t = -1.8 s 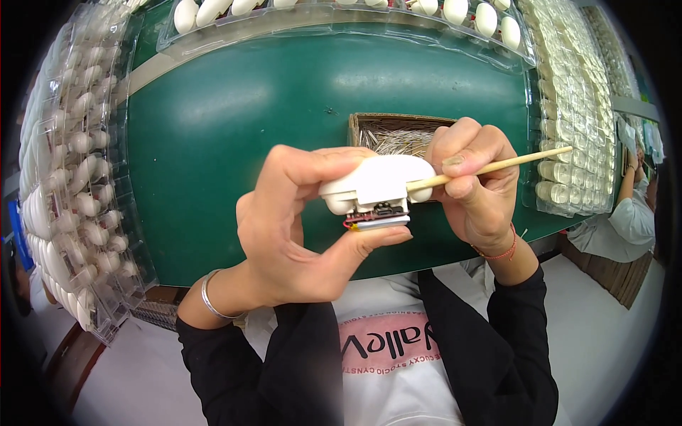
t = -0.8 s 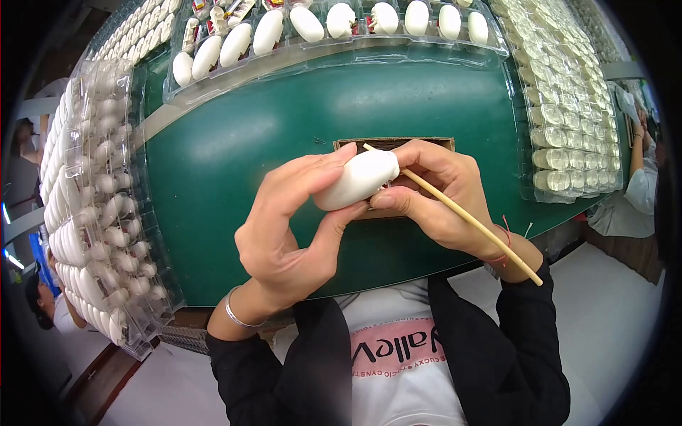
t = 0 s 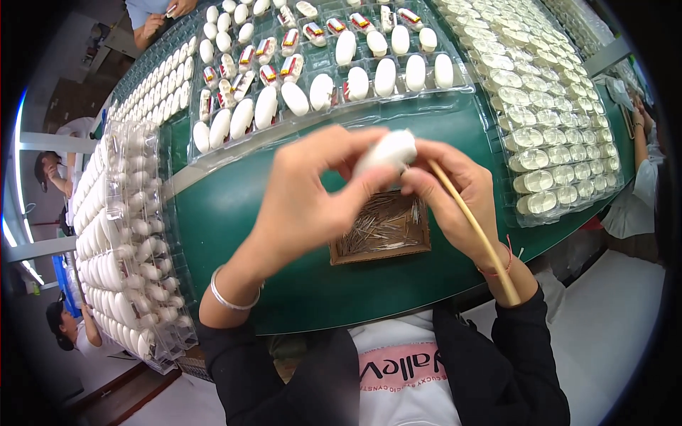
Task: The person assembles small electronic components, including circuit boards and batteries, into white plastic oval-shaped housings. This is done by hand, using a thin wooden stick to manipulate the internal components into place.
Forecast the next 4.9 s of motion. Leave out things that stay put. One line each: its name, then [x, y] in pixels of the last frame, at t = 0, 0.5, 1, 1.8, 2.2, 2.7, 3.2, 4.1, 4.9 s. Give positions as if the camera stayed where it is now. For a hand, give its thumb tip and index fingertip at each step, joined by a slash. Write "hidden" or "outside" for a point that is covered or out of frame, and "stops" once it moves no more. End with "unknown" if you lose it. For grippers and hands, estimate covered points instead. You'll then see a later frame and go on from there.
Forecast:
thin wooden stick: [469, 217] [451, 221] [441, 223] [446, 220] [434, 234] [477, 276] [612, 180] [545, 264] [377, 231]
white oval case with lid and battery: [385, 158] [316, 53] stops
white insert with circuit board and battery: [291, 67] hidden hidden [357, 191] [348, 202] [330, 215] [310, 223] [332, 248] [309, 226]
white oval lid: hidden hidden hidden hidden hidden hidden hidden [477, 207] [343, 208]
left hand: [374, 168]/[374, 132] [320, 52]/[299, 53] [308, 50]/[294, 56] [348, 207]/[340, 180] [349, 218]/[341, 183] [327, 225]/[322, 179] [326, 242]/[319, 201] [336, 271]/[343, 228] [306, 238]/[315, 203]
right hand: [405, 180]/[401, 151] [399, 183]/[394, 148] [392, 187]/[385, 157] [385, 193]/[380, 157] [376, 213]/[374, 191] [436, 253]/[434, 217] [615, 162]/[614, 156] [504, 218]/[496, 194] [350, 220]/[332, 188]

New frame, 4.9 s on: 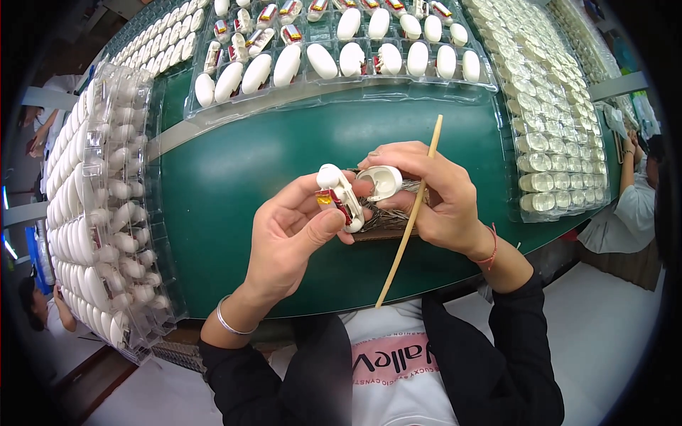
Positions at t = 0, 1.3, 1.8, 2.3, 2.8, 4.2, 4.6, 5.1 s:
thin wooden stick: [415, 211] [470, 249] [444, 234] [461, 249] [488, 219] [471, 229] [468, 229] [471, 235]
white insert with circuit board and battery: [339, 198] [284, 183] stops
white oval lid: [380, 182] [398, 200] [396, 191] [397, 193] [403, 185] [390, 195] stops
left hand: [340, 211]/[346, 174] [343, 323]/[345, 319] [345, 296]/[347, 286] [354, 323]/[363, 312] [361, 202]/[369, 182] [343, 201]/[350, 189] [343, 208]/[349, 201] [347, 215]/[345, 208]
right hand: [382, 196]/[376, 158] [447, 178]/[403, 136] [416, 178]/[392, 143] [417, 202]/[388, 171] [431, 172]/[383, 155] [408, 187]/[372, 171] [402, 185]/[372, 178] [401, 190]/[373, 179]

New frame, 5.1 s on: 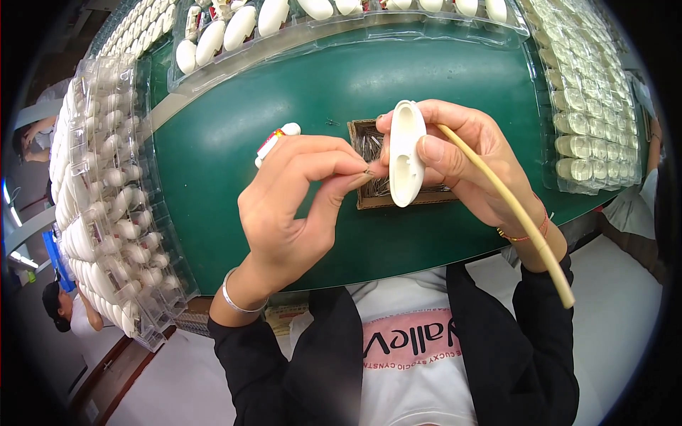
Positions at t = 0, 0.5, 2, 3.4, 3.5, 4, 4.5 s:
thin wooden stick: [514, 204] [484, 218] [475, 223] [478, 214] [484, 216] [474, 215] [470, 214]
white insert with circuit board and battery: [275, 143] [275, 143] [275, 143] [320, 146] [353, 158] [355, 157] [363, 166]
white oval lid: [406, 153] [397, 171] [395, 175] [401, 162] [403, 163] stops
small metal spring: [369, 171] [388, 182] [389, 183] [394, 171] [397, 174] stops
left hand: [354, 175]/[350, 166] [372, 189]/[370, 175] [375, 192]/[372, 177] [308, 165]/[301, 145] [333, 175]/[338, 145] [344, 179]/[350, 124] [350, 192]/[360, 133]
right hand: [421, 140]/[384, 127] [406, 157]/[374, 145] [402, 164]/[373, 139] [410, 165]/[380, 123] [415, 165]/[381, 125] [420, 174]/[384, 123] [417, 171]/[389, 121]

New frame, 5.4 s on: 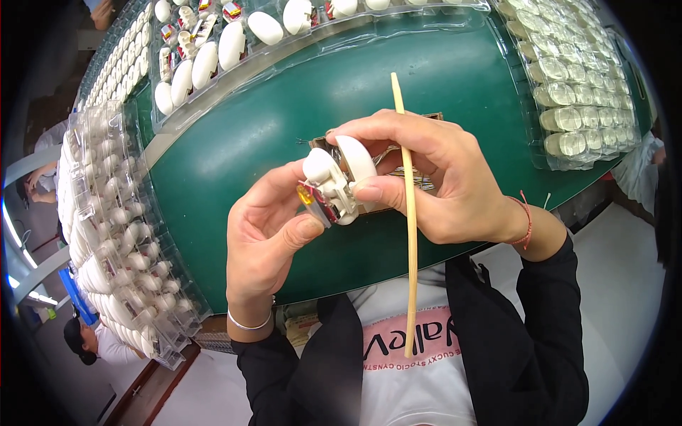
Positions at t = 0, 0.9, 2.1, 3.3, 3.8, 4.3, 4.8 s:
thin wooden stick: [411, 211] [412, 212] [387, 186] [426, 202] [427, 202] [423, 204] [410, 207]
white insert with circuit board and battery: [326, 189] [339, 200] [304, 169] [320, 198] [320, 199] [323, 200] [310, 191]
white oval lid: [356, 162] [352, 176] [303, 147] [319, 171] [320, 171] [325, 174] [309, 163]
thin metal hinge pin: hidden hidden hidden [355, 182] [352, 182] [353, 181] [338, 166]
left hand: [316, 228]/[317, 160] [339, 220]/[326, 169] [318, 186]/[291, 138] [340, 218]/[300, 159] [341, 217]/[301, 158] [344, 220]/[307, 159] [337, 212]/[293, 151]
right hand: [357, 187]/[343, 146] [363, 197]/[329, 163] [375, 177]/[371, 165] [368, 187]/[370, 173] [370, 192]/[373, 178] [365, 188]/[366, 174] [367, 178]/[352, 158]

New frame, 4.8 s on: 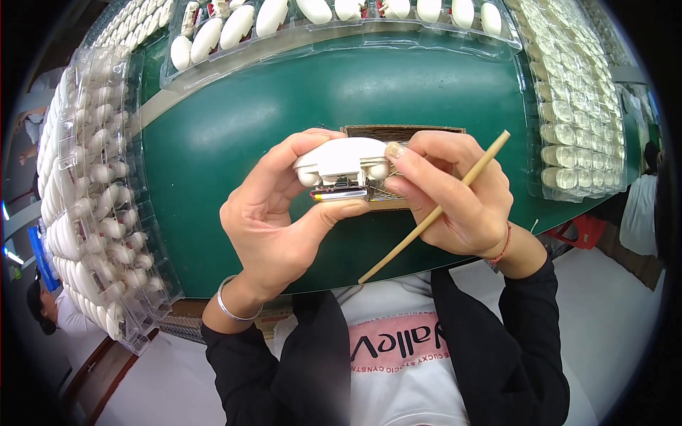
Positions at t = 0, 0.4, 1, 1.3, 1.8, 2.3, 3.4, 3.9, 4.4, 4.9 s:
thin wooden stick: [439, 210] [523, 190] [464, 136] [462, 135] [463, 135] [467, 148] [453, 136] [460, 147] [465, 138] [460, 225]
white insert with circuit board and battery: [342, 178] [335, 174] [338, 179] [340, 179] [343, 176] [350, 180] hidden [353, 189] [352, 180] [369, 193]
white oval lid: [343, 150] [337, 146] [339, 151] [341, 150] [341, 149] [348, 154] hidden [353, 160] [351, 154] [373, 164]
right hand: [396, 177]/[398, 153] [527, 178]/[427, 92] [474, 109]/[419, 126] [475, 111]/[422, 128] [476, 113]/[423, 127] [452, 146]/[416, 149] [451, 130]/[430, 137] [446, 150]/[435, 148] [459, 135]/[440, 136] [386, 208]/[370, 159]

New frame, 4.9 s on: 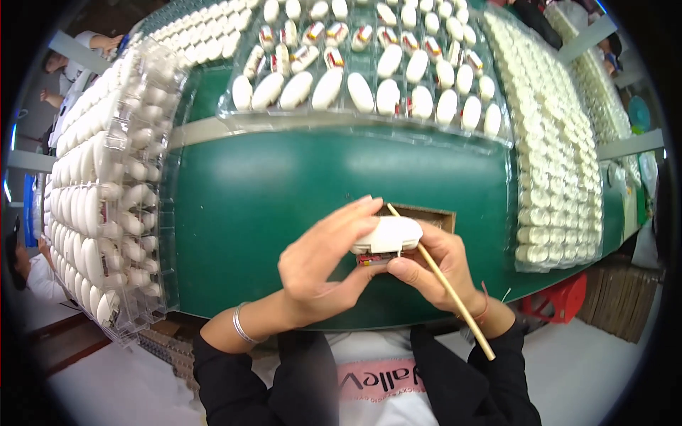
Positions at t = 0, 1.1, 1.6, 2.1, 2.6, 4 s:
thin wooden stick: [443, 281] [445, 275] [449, 271] [444, 276] [466, 266] [433, 247]
white insert with circuit board and battery: [382, 251] [390, 240] [393, 234] [390, 245] [420, 229] hidden
white oval lid: [388, 231] [388, 224] [390, 219] [387, 230] [417, 212] hidden
left hand: [383, 256]/[373, 214] [372, 242]/[374, 211] [373, 243]/[368, 206] [372, 256]/[373, 226] [397, 236]/[404, 186] unknown
right hand: [391, 264]/[384, 227] [393, 251]/[399, 233] [398, 253]/[405, 235] [396, 256]/[399, 238] [423, 236]/[421, 215] [411, 205]/[411, 169]

